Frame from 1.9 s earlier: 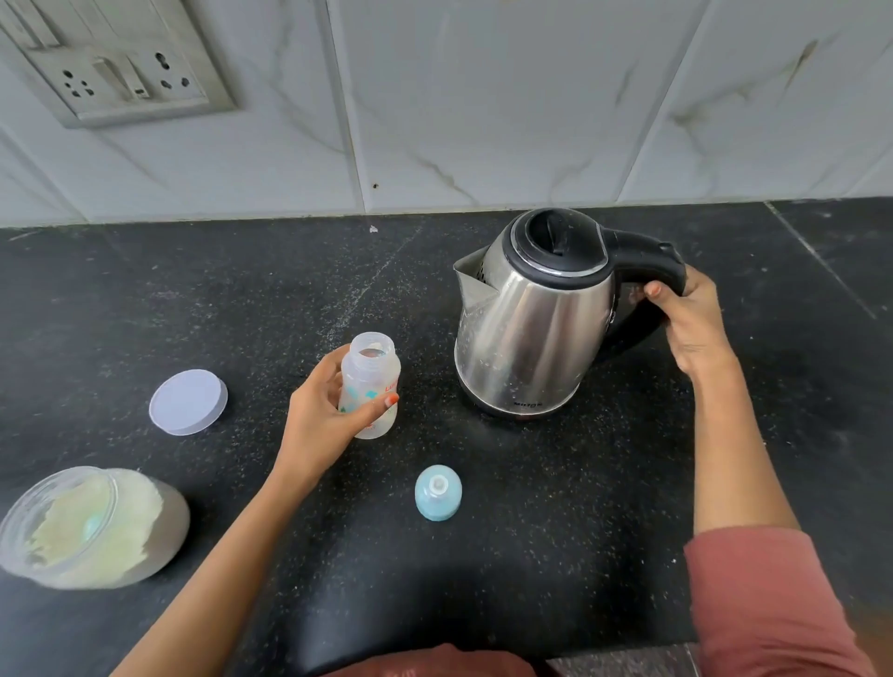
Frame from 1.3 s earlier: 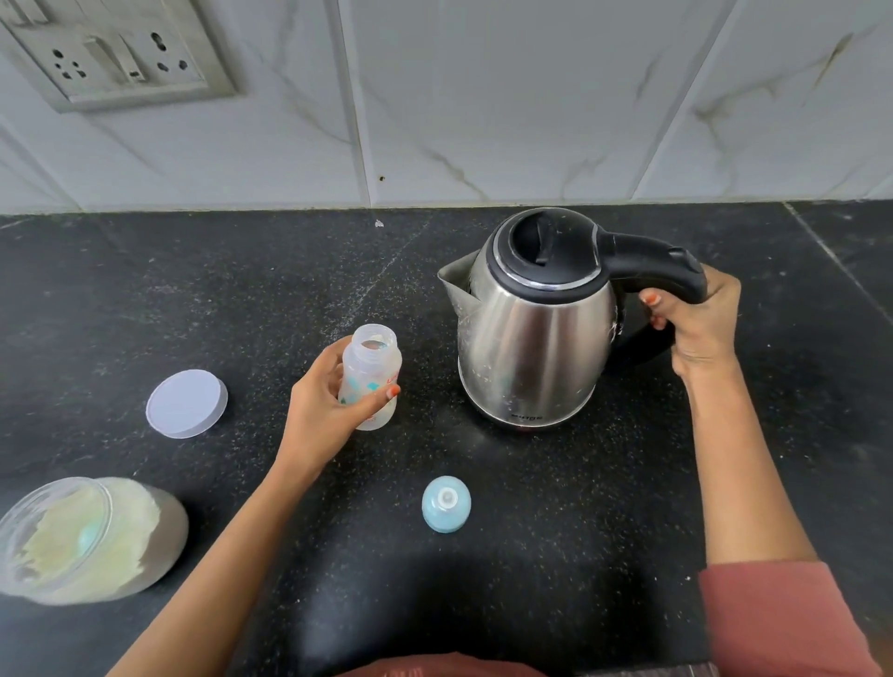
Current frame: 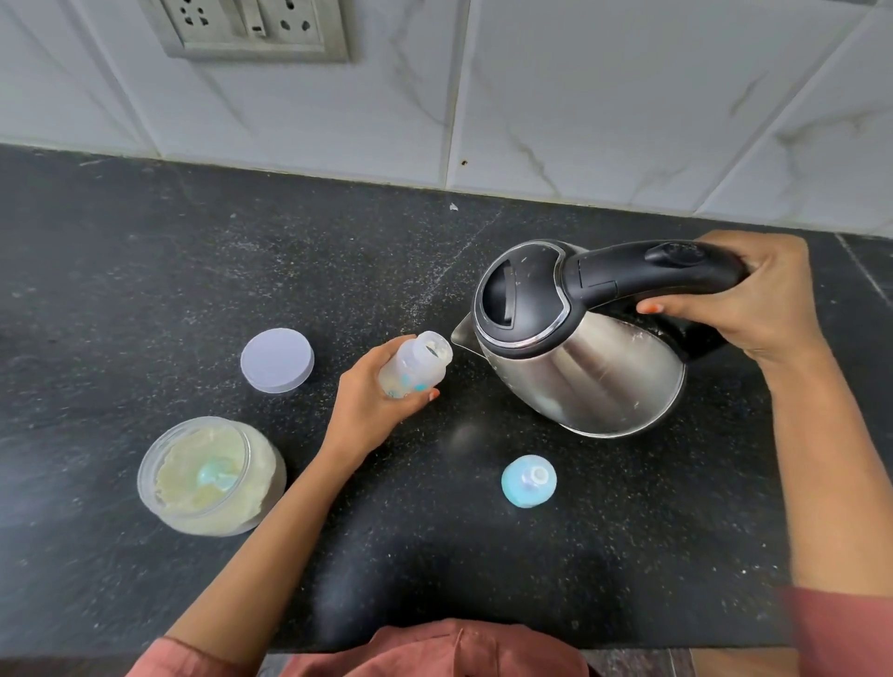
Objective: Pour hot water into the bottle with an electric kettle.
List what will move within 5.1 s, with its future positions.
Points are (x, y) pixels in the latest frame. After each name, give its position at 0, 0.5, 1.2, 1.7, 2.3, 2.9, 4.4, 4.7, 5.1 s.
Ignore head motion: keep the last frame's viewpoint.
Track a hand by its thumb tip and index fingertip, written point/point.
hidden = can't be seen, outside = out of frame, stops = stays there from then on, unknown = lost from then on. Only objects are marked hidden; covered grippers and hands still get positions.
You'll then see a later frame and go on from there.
steel electric kettle: (586, 339) (590, 345) (590, 338) (597, 332) (600, 330) (608, 330) (623, 325) stops
clear baby bottle: (413, 367) (417, 369) (417, 369) (421, 371) (423, 371) (427, 369) (433, 365) stops
left hand: (435, 395)/(419, 337) (436, 395)/(419, 337) (436, 396)/(418, 339) (440, 398)/(421, 341) (444, 399)/(426, 343) (448, 397)/(433, 342) (456, 392)/(442, 337) stops
right hand: (653, 294)/(650, 243) (644, 310)/(640, 251) (632, 292)/(634, 236) (637, 293)/(651, 253) (649, 281)/(657, 240) (648, 286)/(665, 243) (671, 269)/(673, 198) (674, 270)/(675, 200) (664, 282)/(683, 227)

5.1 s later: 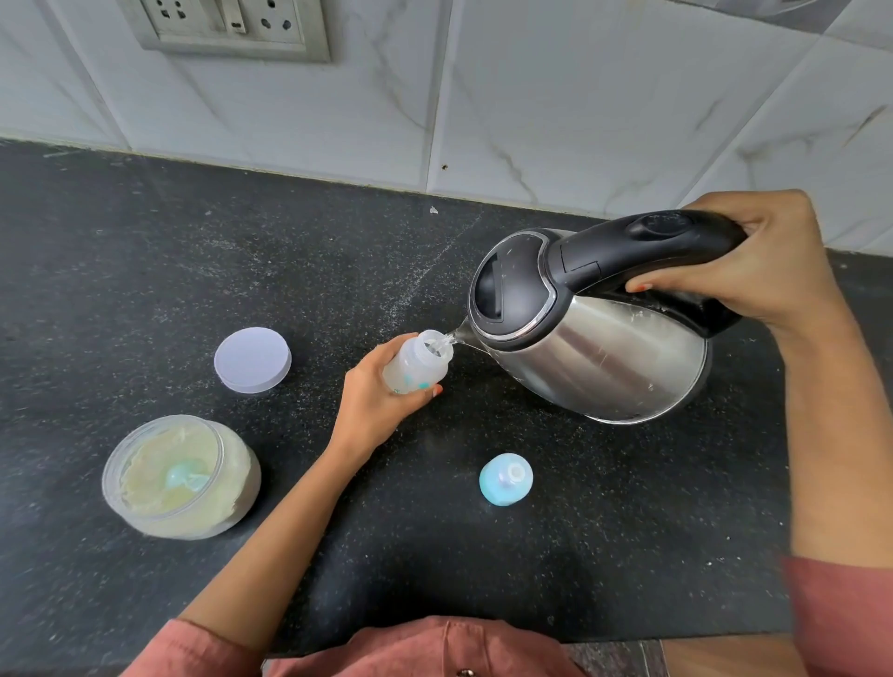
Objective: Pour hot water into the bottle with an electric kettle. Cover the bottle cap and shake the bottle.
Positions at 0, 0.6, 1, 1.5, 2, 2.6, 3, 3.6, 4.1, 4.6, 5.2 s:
steel electric kettle: (593, 324) (593, 321) (596, 319) (593, 327) (602, 336) (627, 318) (643, 302) (660, 303) (650, 312) stops
clear baby bottle: (417, 364) (417, 366) (418, 368) (420, 365) (430, 364) (441, 366) (440, 363) (459, 360) (455, 381) (428, 446) (411, 473)
left hand: (438, 390)/(423, 336) (440, 393)/(425, 338) (441, 393)/(426, 339) (445, 387)/(429, 333) (454, 383)/(437, 329) (464, 383)/(446, 329) (465, 379)/(441, 327) (484, 377)/(462, 325) (478, 401)/(460, 346) (455, 468)/(437, 410) (434, 504)/(419, 442)
right hand: (633, 281)/(650, 230) (631, 280)/(652, 235) (635, 278)/(658, 226) (644, 285)/(644, 220) (674, 286)/(678, 232) (714, 287)/(753, 268) (734, 279)/(753, 282) (780, 287)/(775, 290) (744, 309)/(766, 301) (643, 404)/(659, 385) (482, 488)/(496, 438)

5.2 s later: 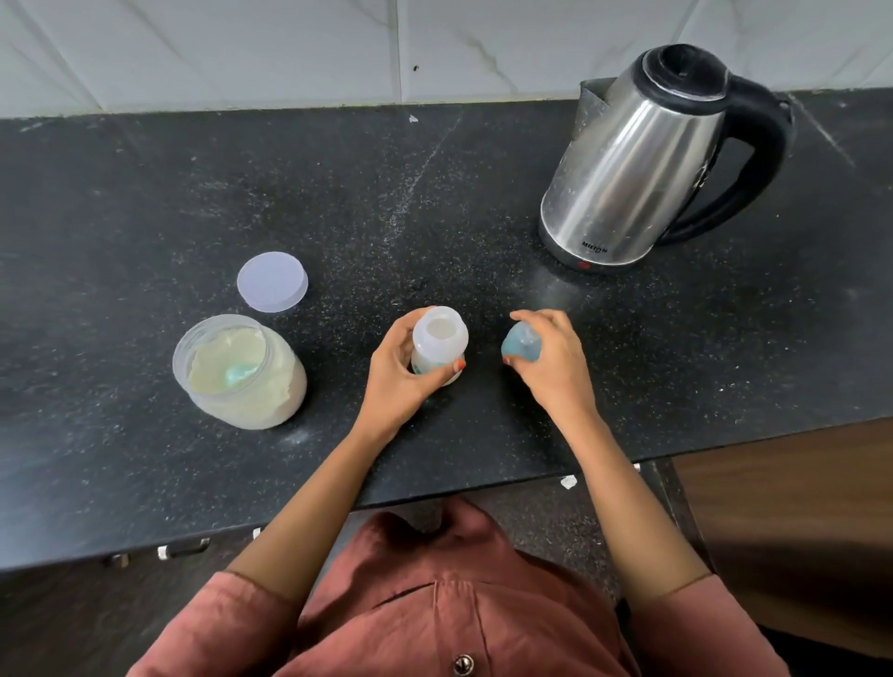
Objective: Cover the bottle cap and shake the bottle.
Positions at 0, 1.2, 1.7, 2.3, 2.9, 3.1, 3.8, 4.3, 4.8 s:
blue bottle cap with clear cover: (522, 343) (438, 316) stops
left hand: (463, 369)/(440, 315) (451, 378)/(436, 332) (451, 379)/(434, 326) (451, 378)/(433, 326) (452, 379)/(432, 326) (452, 379)/(433, 327) (452, 378)/(436, 327) stops
right hand: (505, 356)/(510, 312) (413, 332)/(434, 273) (442, 353)/(421, 280) (447, 355)/(432, 280) (443, 357)/(440, 290) (419, 358)/(441, 296) (426, 359)/(432, 288) (427, 353)/(428, 303) (416, 344)/(436, 298)

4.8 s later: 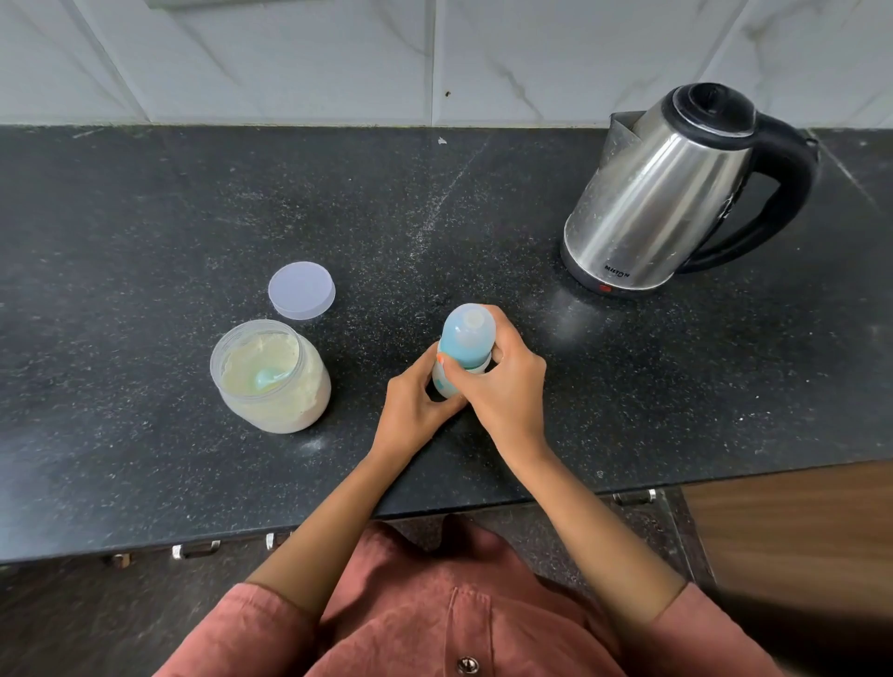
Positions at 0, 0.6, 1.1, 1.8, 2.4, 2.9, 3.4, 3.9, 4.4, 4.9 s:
clear baby bottle: (458, 374) (458, 373) (458, 374) (516, 339) (555, 319) (504, 374) (535, 329) (499, 374) (556, 324) (504, 374)
blue bottle cap with clear cover: (467, 335) (467, 335) (466, 336) (572, 294) (619, 293) (541, 303) (600, 289) (537, 300) (628, 295) (543, 309)
left hand: (472, 391)/(461, 348) (473, 395)/(461, 343) (473, 391)/(458, 341) (420, 352)/(396, 305) (416, 340)/(395, 302) (414, 340)/(394, 302) stops
right hand: (442, 357)/(464, 314) (449, 372)/(464, 314) (442, 359)/(471, 312) (521, 314)/(529, 304) (579, 294)/(572, 287) (512, 336)/(511, 323) (555, 299)/(550, 289) (500, 336)/(508, 321) (577, 298)/(580, 289) (511, 337)/(505, 328)

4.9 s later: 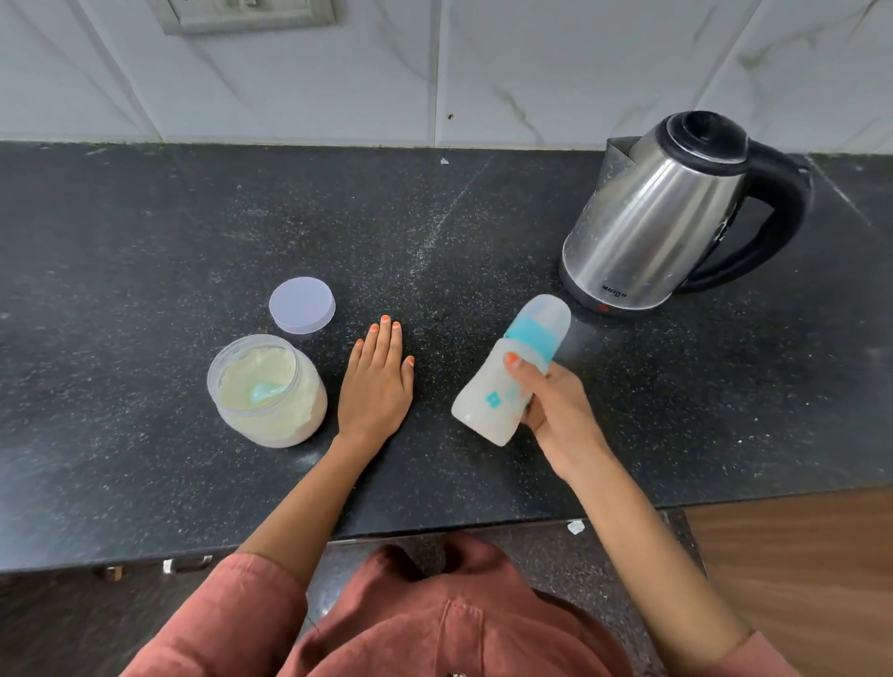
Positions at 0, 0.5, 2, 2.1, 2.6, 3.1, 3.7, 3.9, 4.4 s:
clear baby bottle: (500, 392) (540, 352) (529, 357) (495, 402) (530, 361) (528, 354) (533, 349) (491, 390) (507, 371)
blue bottle cap with clear cover: (539, 328) (608, 314) (599, 317) (528, 332) (591, 314) (589, 300) (596, 300) (528, 320) (562, 313)
right hand: (506, 355)/(501, 346) (559, 324)/(559, 315) (538, 328)/(546, 314) (485, 374)/(495, 355) (543, 331)/(549, 319) (541, 321)/(546, 310) (553, 314)/(555, 308) (488, 358)/(496, 344) (519, 337)/(524, 326)

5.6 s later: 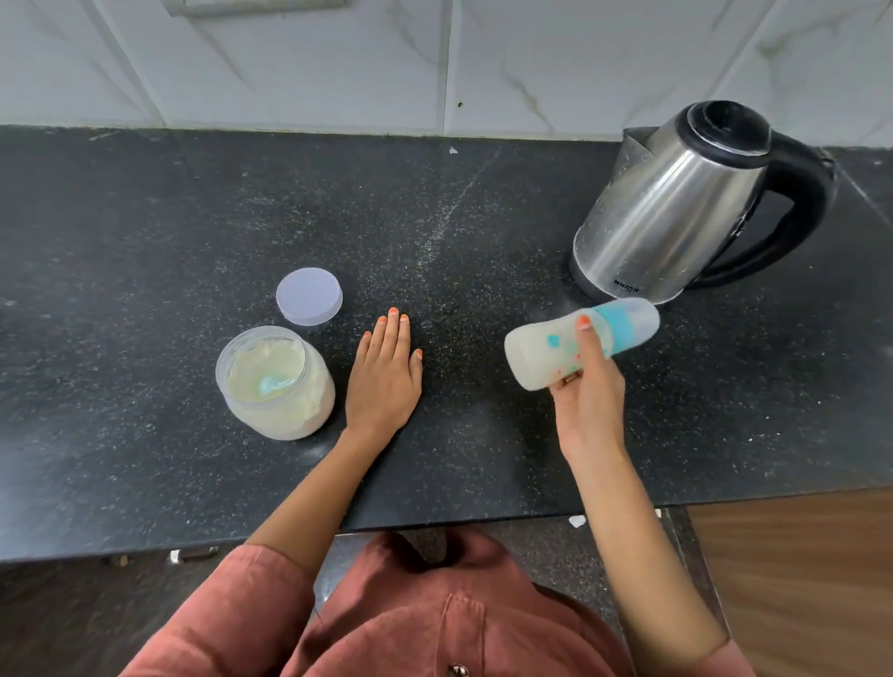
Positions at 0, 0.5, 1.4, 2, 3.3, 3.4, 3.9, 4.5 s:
clear baby bottle: (553, 349) (505, 391) (530, 365) (499, 402) (537, 373) (548, 362) (498, 404) (538, 363)
blue bottle cap with clear cover: (625, 324) (550, 326) (590, 314) (536, 331) (599, 327) (618, 332) (539, 336) (603, 322)
right hand: (575, 323)/(573, 312) (507, 356)/(511, 343) (544, 331)/(549, 319) (500, 367)/(503, 355) (560, 337)/(560, 331) (569, 334)/(571, 326) (504, 367)/(505, 356) (554, 333)/(557, 324)

